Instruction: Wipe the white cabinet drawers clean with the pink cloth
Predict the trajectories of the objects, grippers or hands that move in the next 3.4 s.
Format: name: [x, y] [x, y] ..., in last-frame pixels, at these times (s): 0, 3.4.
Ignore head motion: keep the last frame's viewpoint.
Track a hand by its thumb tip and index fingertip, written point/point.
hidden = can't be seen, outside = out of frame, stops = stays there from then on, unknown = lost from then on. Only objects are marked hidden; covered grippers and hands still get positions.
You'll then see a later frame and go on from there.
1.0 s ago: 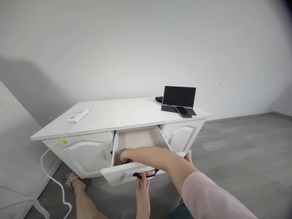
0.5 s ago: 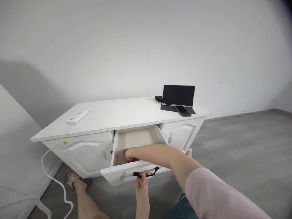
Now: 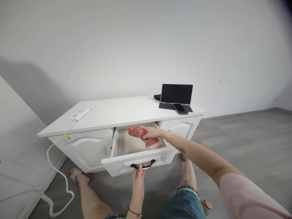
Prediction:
pink patterned cloth: [143, 136] [129, 163]
left hand: [137, 163]/[140, 162] [107, 193]/[106, 193]
right hand: [145, 140]/[139, 134] [127, 162]/[126, 160]

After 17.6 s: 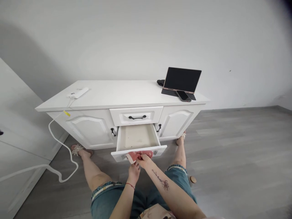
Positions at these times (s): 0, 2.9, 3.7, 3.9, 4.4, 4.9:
pink patterned cloth: hidden [140, 148] hidden hidden hidden [166, 164]
white drawer with black handle: [139, 153] [139, 153] [138, 137] [137, 132] stops

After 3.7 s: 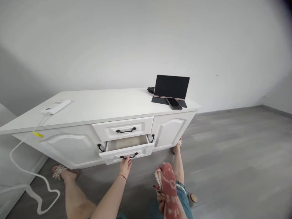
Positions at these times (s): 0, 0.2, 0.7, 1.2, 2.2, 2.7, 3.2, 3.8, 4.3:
pink patterned cloth: hidden hidden hidden [157, 198] outside outside [133, 212] outside outside
white drawer with black handle: [128, 153] [128, 146] stops
left hand: [129, 157]/[126, 158] [130, 148]/[127, 149] [133, 149]/[131, 149] outside outside/[125, 214] outside/[126, 201] outside/[123, 198] outside [122, 215]/[129, 205]

